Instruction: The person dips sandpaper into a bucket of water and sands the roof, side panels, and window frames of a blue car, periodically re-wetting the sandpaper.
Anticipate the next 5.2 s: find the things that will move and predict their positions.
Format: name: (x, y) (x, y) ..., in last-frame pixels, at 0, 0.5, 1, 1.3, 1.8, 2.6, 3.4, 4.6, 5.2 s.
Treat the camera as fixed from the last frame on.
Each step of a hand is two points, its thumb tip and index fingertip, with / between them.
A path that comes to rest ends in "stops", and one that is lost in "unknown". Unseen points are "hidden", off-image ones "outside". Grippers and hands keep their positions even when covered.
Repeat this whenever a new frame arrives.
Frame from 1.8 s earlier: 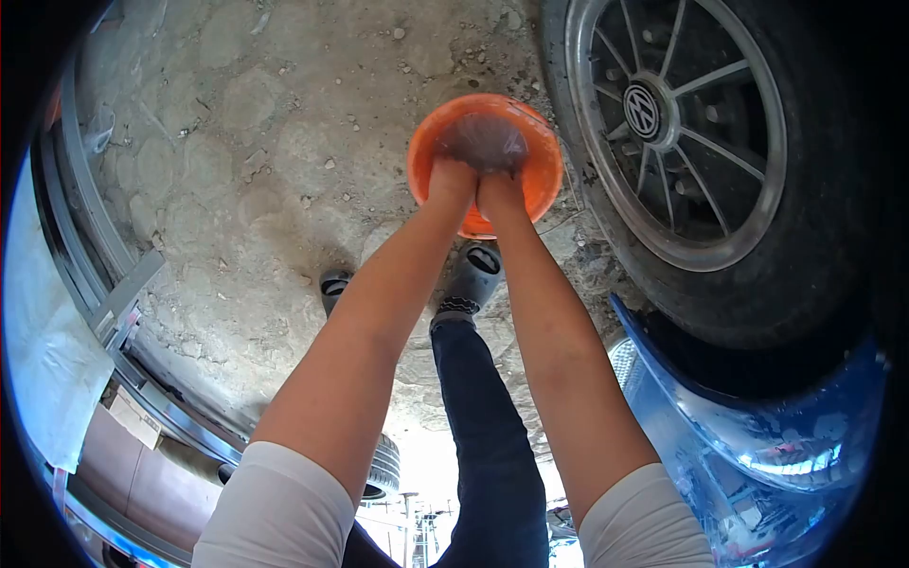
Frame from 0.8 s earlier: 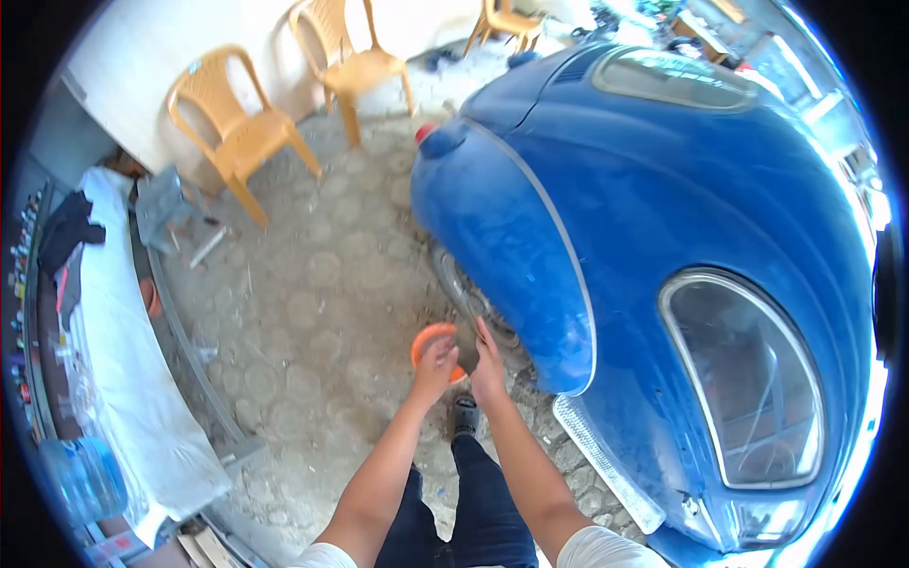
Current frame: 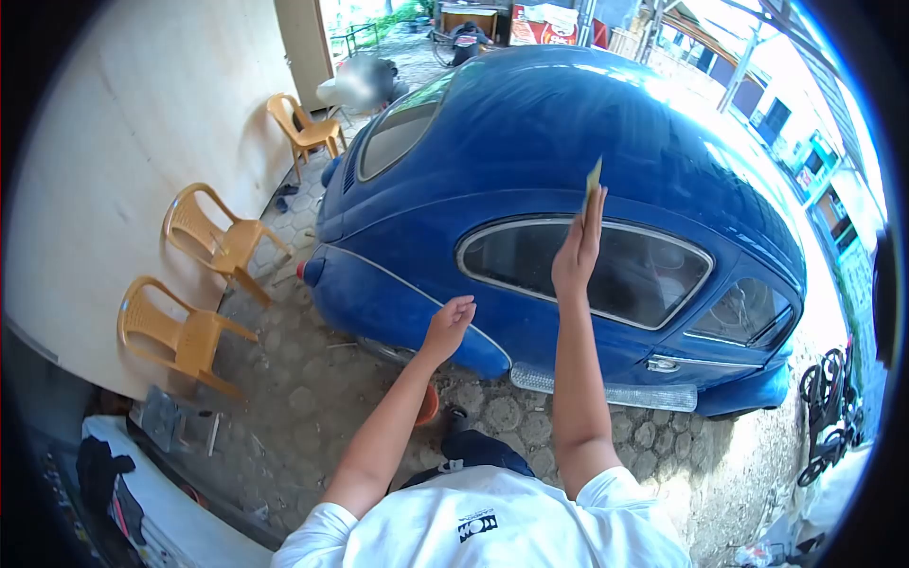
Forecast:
olive-green sandpaper sheet: (592, 187) (568, 152) (571, 130) (566, 143) (612, 159) (671, 174) (626, 137) (636, 111) (584, 111)
left hand: (472, 310)/(471, 301) (505, 194)/(503, 191) (523, 122)/(513, 103) (507, 117)/(503, 104) (516, 123)/(513, 107) (628, 128)/(614, 109) (601, 113)/(588, 106) (584, 96)/(573, 93) (570, 95)/(559, 79)
right hand: (578, 215)/(596, 187) (551, 157)/(569, 138) (553, 116)/(581, 103) (541, 137)/(576, 118) (586, 152)/(625, 140) (662, 173)/(676, 158) (609, 141)/(612, 122) (621, 107)/(626, 96) (576, 117)/(572, 102)

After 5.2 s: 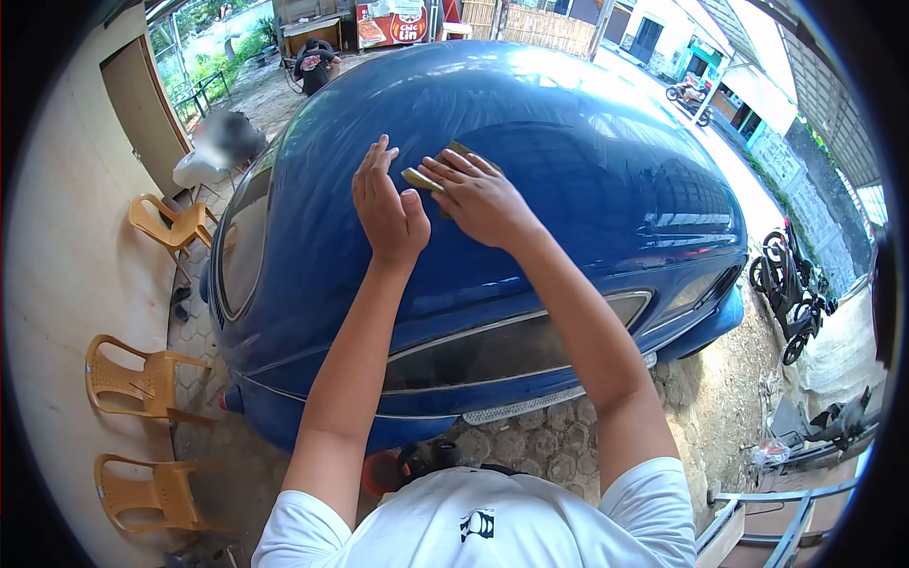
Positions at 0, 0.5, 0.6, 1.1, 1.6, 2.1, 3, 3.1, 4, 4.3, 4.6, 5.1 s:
olive-green sandpaper sheet: (449, 173) (521, 161) (618, 170) (664, 180) (649, 168) (619, 157) (550, 135) (532, 136) (587, 162) (635, 157) (647, 156) (679, 176)
left hand: (419, 185)/(398, 148) (407, 208)/(396, 189) (423, 205)/(411, 193) (598, 168)/(579, 144) (607, 148)/(559, 121) (566, 140)/(544, 123) (521, 119)/(487, 113) (516, 119)/(485, 114) (545, 129)/(510, 120) (629, 182)/(588, 149) (635, 167)/(594, 139) (679, 198)/(650, 154)
right hand: (438, 190)/(428, 163) (512, 175)/(511, 145) (590, 168)/(600, 149) (656, 177)/(663, 165) (638, 173)/(634, 150) (617, 172)/(604, 149) (533, 142)/(531, 122) (527, 147)/(518, 126) (571, 157)/(584, 134) (636, 150)/(641, 136) (632, 151)/(644, 136) (670, 176)/(667, 156)

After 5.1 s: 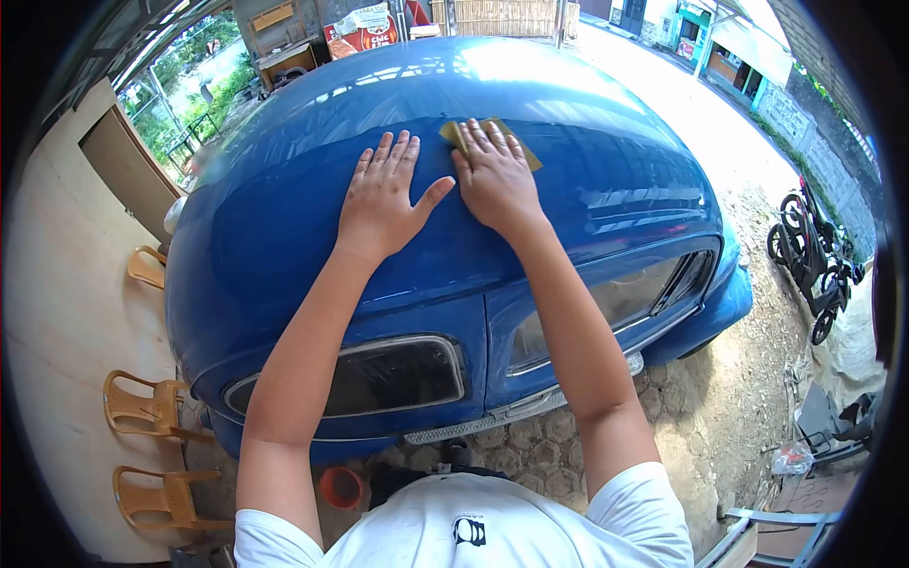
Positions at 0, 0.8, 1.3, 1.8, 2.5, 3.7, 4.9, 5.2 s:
olive-green sandpaper sheet: (489, 146) (549, 191) (416, 236) (307, 256) (189, 280) (245, 195) (193, 250) (205, 231)
left hand: (451, 187)/(410, 137) (417, 166)/(395, 140) (234, 246)/(285, 197) (172, 301)/(173, 279) (169, 329)/(167, 316) (181, 263)/(182, 245) (158, 311)/(166, 301) (158, 309)/(165, 301)
right hand: (458, 154)/(466, 124) (523, 186)/(543, 158) (416, 241)/(437, 198) (287, 262)/(311, 215) (184, 293)/(181, 267) (231, 211)/(249, 183) (184, 264)/(188, 238) (193, 238)/(204, 212)

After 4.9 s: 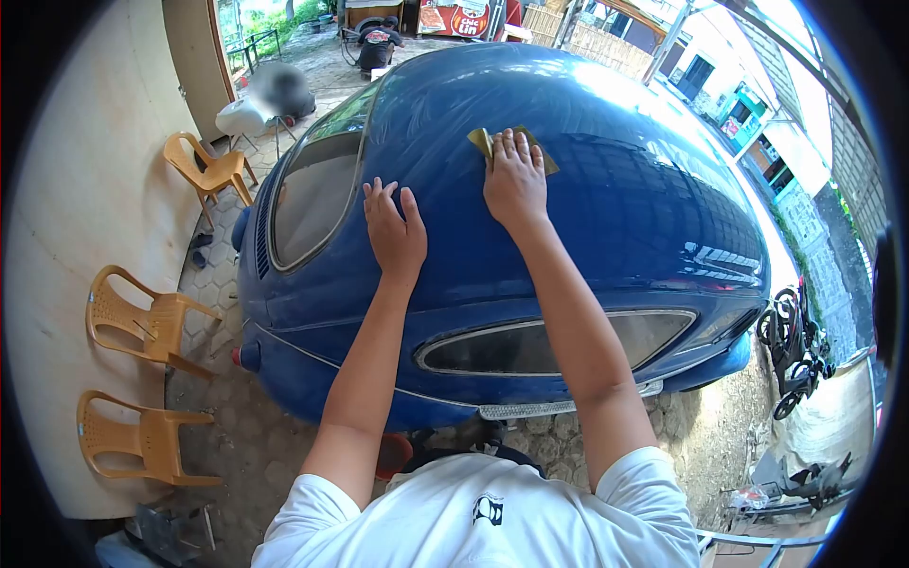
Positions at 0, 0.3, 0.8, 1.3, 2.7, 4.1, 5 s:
olive-green sandpaper sheet: (511, 151) (551, 146) (464, 159) (423, 179) (485, 142) (394, 197) (419, 271)
left hand: (407, 192)/(393, 185) (405, 190)/(390, 184) (362, 231)/(343, 220) (353, 249)/(323, 249) (357, 247)/(323, 250) (329, 281)/(318, 267) (328, 281)/(309, 276)
right hand: (487, 157)/(497, 133) (533, 142)/(547, 125) (434, 168)/(440, 142) (404, 204)/(396, 176) (470, 150)/(481, 128) (382, 217)/(372, 190) (412, 295)/(402, 266)

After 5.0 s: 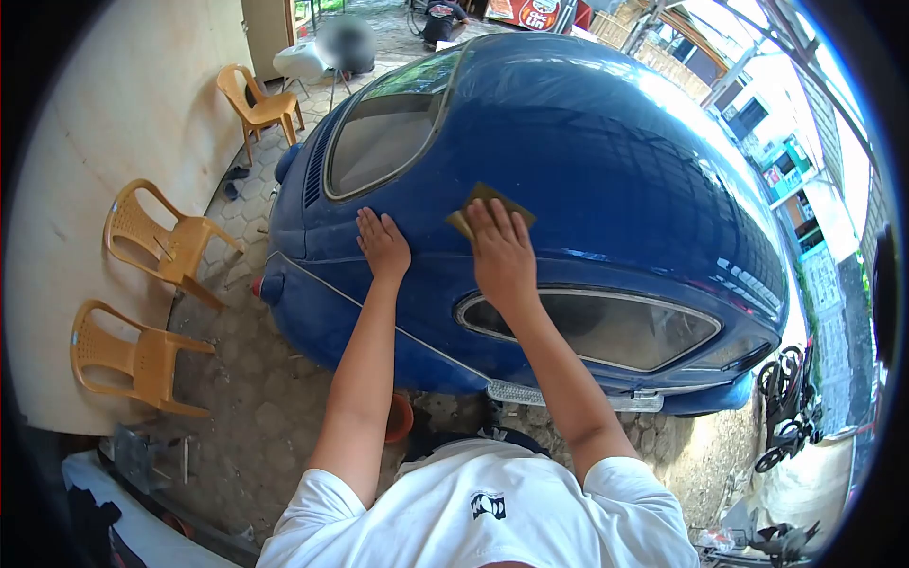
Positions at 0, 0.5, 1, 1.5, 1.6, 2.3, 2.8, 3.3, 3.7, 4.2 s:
olive-green sandpaper sheet: (490, 216) (565, 230) (653, 271) (733, 307) (726, 305) (752, 299) (748, 289) (741, 274) (747, 261) (749, 256)
left hand: (386, 214)/(364, 208) (515, 227)/(494, 197) (625, 284)/(623, 255) (725, 319)/(715, 294) (730, 324)/(716, 294) (727, 291)/(716, 292) (737, 248)/(719, 216) stops
right hand: (477, 238)/(474, 208) (548, 251)/(554, 219) (640, 286)/(652, 263) (721, 319)/(727, 300) (718, 322)/(721, 299) (746, 306)/(747, 297) (734, 305)/(741, 282) (749, 264)/(758, 260) (743, 243)/(763, 251) (752, 238)/(762, 237)

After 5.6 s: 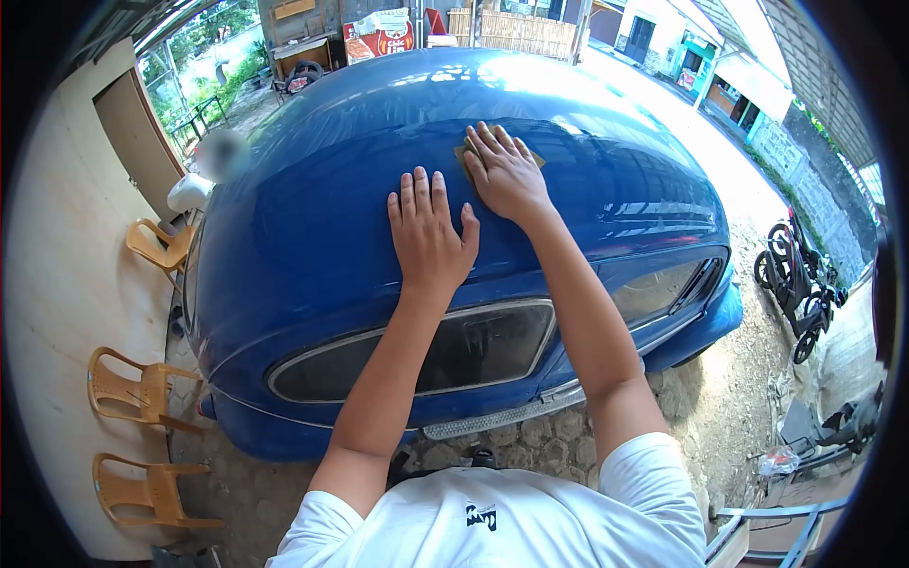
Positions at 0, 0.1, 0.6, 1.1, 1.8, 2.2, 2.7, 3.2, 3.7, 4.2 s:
olive-green sandpaper sheet: (497, 159) (521, 153) (428, 160) (406, 144) (526, 178) (632, 167) (582, 148) (619, 172) (659, 208) (679, 214)
left hand: (476, 204)/(433, 173) (465, 198)/(432, 175) (339, 188)/(318, 175) (300, 196)/(290, 176) (341, 192)/(336, 179) (553, 192)/(521, 170) (592, 178)/(555, 151) (607, 189)/(575, 165) (641, 209)/(629, 181) (650, 213)/(638, 183)
right hand: (473, 150)/(481, 125) (500, 145)/(506, 121) (402, 156)/(409, 128) (383, 140)/(398, 115) (551, 167)/(559, 156) (632, 150)/(632, 145) (564, 152)/(567, 126) (609, 180)/(609, 152) (649, 218)/(658, 190) (673, 221)/(680, 198)

